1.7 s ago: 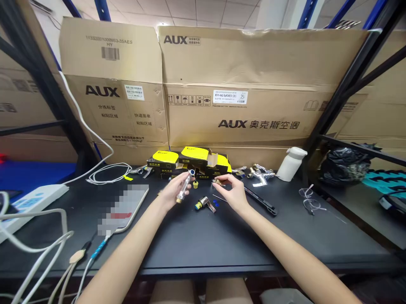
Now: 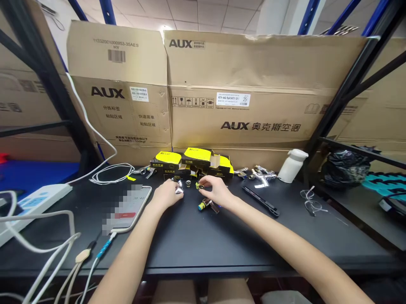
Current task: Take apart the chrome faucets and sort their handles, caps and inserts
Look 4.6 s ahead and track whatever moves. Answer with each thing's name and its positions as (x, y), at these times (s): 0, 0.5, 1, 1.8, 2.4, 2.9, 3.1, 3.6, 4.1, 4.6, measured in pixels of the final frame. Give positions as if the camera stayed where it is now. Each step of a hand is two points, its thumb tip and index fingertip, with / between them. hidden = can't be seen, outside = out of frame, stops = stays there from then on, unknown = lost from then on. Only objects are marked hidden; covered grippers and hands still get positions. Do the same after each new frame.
chrome faucet handle: (211, 205) (211, 205) (211, 205) (208, 199) (204, 193) (203, 192) (203, 192) (199, 192) stops
yellow and brass valve cartridge: (202, 206) (202, 206) (202, 206) hidden hidden hidden hidden hidden (193, 189) (191, 188)
small metal outlet insert: (198, 184) (188, 184) hidden hidden hidden hidden hidden hidden hidden hidden
left hand: (182, 194)/(179, 193) (180, 192)/(177, 192) (200, 195)/(196, 195) (206, 206)/(207, 200) (203, 197)/(204, 192) (201, 197)/(203, 191) (202, 197)/(203, 191) (201, 196)/(202, 190) (204, 192)/(205, 192) (202, 187)/(199, 195)
right hand: (201, 190)/(199, 187) (189, 190)/(190, 192) (222, 180)/(219, 182) (220, 192)/(219, 195) (229, 197)/(227, 200) (220, 197)/(214, 198) (220, 197)/(214, 200) (217, 200)/(213, 200) (220, 197)/(215, 200) (217, 197)/(211, 201)

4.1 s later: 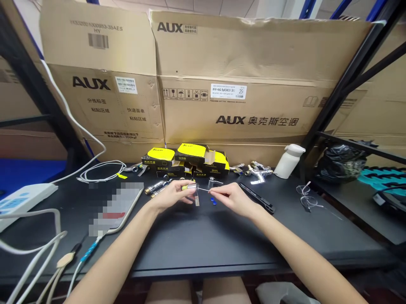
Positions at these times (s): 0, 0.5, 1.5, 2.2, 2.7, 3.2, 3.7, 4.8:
chrome faucet handle: (193, 193) (191, 193) (187, 194) (189, 196) (189, 203) (187, 196) (186, 196) (183, 194)
small screwdriver: (213, 193) (211, 193) (210, 194) (210, 196) (210, 201) (208, 197) (209, 196) (222, 199)
left hand: (196, 190)/(198, 190) (194, 185)/(192, 193) (191, 184)/(190, 193) (191, 186)/(190, 192) (192, 191)/(186, 199) (189, 185)/(184, 194) (190, 185)/(185, 196) (187, 181)/(180, 194)
right hand: (213, 195)/(209, 199) (210, 195)/(204, 199) (210, 195)/(205, 200) (209, 196)/(207, 202) (209, 201)/(206, 205) (208, 195)/(209, 208) (208, 197)/(205, 199) (225, 199)/(224, 202)

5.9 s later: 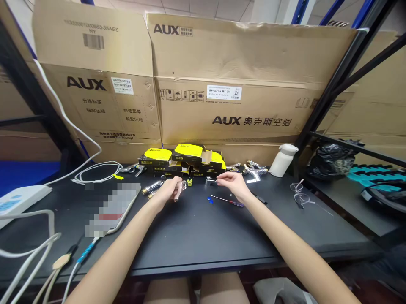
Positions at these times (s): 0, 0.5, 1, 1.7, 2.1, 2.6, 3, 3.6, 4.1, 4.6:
chrome faucet handle: (180, 189) (177, 177) (185, 179) (201, 190) (213, 180) (225, 174) (219, 175) (233, 168) (231, 168) hidden
yellow and brass valve cartridge: hidden (169, 179) (177, 182) (188, 184) (195, 186) (187, 182) (190, 186) (192, 185) (190, 181) (189, 180)
chrome faucet body: (254, 177) (254, 177) (254, 177) (254, 177) (254, 177) (254, 177) (254, 177) hidden hidden (248, 149)
tiny silver screw: (218, 179) (226, 186) (228, 193) hidden hidden (226, 193) stops
left hand: (182, 180)/(176, 192) (172, 171)/(169, 179) (181, 175)/(182, 182) (197, 186)/(200, 186) (193, 184)/(198, 185) (188, 185)/(184, 181) (192, 189)/(193, 186) (194, 188)/(193, 185) (190, 184)/(187, 181) (189, 181)/(187, 176)
right hand: (217, 180)/(215, 179) (229, 186)/(225, 185) (230, 192)/(228, 192) (207, 194)/(204, 183) (214, 184)/(215, 178) (226, 172)/(224, 169) (223, 177)/(225, 177) (239, 172)/(237, 169) (232, 167)/(234, 168) (246, 148)/(243, 153)

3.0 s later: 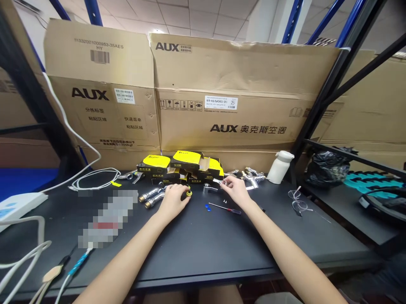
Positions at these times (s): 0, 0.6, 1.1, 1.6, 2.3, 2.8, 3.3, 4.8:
chrome faucet handle: (218, 182) (231, 175) (230, 175) hidden hidden hidden hidden hidden
black utility knife: (253, 205) (253, 205) (253, 205) (253, 205) (251, 203) (234, 196) (224, 206) (235, 208)
chrome faucet body: (252, 182) hidden hidden (245, 156) (185, 194) (187, 197) (191, 202) (186, 194)
chrome faucet handle with cartridge: hidden hidden hidden (232, 156) (199, 187) (198, 187) (204, 194) (199, 189)
small blue cap: hidden hidden hidden hidden (199, 192) (197, 192) (203, 198) (208, 205)
left hand: (190, 196)/(191, 194) (192, 196)/(192, 192) (188, 191)/(185, 188) (187, 188)/(185, 183) (195, 184)/(195, 185) (197, 186)/(195, 190) (202, 191)/(202, 192) (198, 188)/(195, 189)
right hand: (221, 185)/(223, 185) (237, 179)/(236, 176) (230, 174)/(233, 175) (243, 155)/(241, 160) (242, 196)/(246, 196) (226, 194)/(222, 181) (214, 207)/(206, 196) (217, 202)/(212, 201)

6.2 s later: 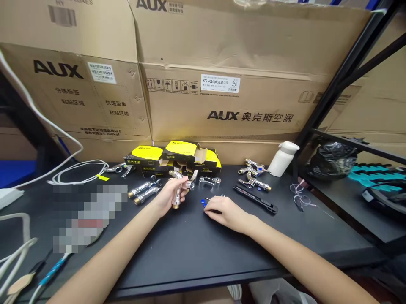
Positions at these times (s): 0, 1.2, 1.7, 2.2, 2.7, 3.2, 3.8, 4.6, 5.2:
chrome faucet body: (178, 192) (200, 200) (195, 207) (195, 205) (187, 193) (184, 182) (194, 188) (208, 195) (204, 194)
chrome faucet handle with cartridge: (192, 182) (215, 196) (211, 200) (211, 194) (224, 181) (230, 187) stops
small metal outlet insert: hidden hidden hidden hidden hidden hidden (198, 185) (219, 197) (215, 193)
left hand: (189, 178)/(187, 185) (209, 204)/(213, 194) (205, 189)/(204, 202) (204, 188)/(203, 197) (193, 178)/(193, 188) (186, 176)/(190, 175) (202, 192)/(199, 185) (210, 202)/(209, 192) (208, 199)/(209, 189)
right hand: (208, 213)/(204, 216) (219, 186)/(212, 198) (218, 198)/(214, 188) (215, 193)/(216, 181) (226, 183)/(224, 175) (229, 187)/(231, 185) (219, 184)/(212, 194) (211, 201)/(213, 198) (215, 196)/(213, 192)

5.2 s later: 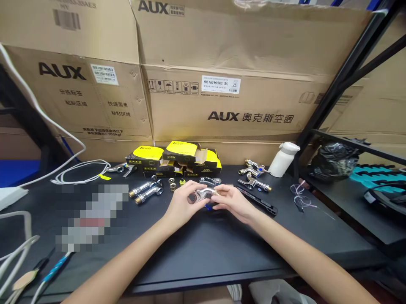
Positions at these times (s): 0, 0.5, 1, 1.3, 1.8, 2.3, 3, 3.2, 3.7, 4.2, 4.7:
chrome faucet body: (203, 194) (186, 186) (157, 200) (155, 201) (156, 200) (147, 202) stops
chrome faucet handle with cartridge: (228, 189) (228, 189) (228, 189) (228, 189) (228, 189) (229, 188) (196, 201) (195, 195) (196, 193) (196, 192) (195, 196)
small metal outlet insert: (215, 193) (222, 186) (213, 190) (186, 191) (177, 189) (177, 189) (177, 190) hidden hidden hidden hidden
left hand: (208, 199)/(208, 189) (192, 177)/(191, 174) (167, 200)/(165, 201) (164, 201)/(162, 197) (161, 206)/(163, 202) (185, 191)/(187, 188) (208, 203)/(212, 197) (202, 203)/(205, 193) (198, 200)/(202, 189) (200, 200)/(203, 191) (198, 198)/(206, 193)
right hand: (214, 196)/(213, 192) (220, 188)/(221, 181) (212, 196)/(214, 193) (184, 196)/(184, 194) (177, 193)/(179, 193) (229, 190)/(228, 187) (208, 207)/(199, 195) (220, 203)/(222, 200) (229, 204)/(228, 206) (217, 205)/(212, 208) (217, 202)/(213, 208)

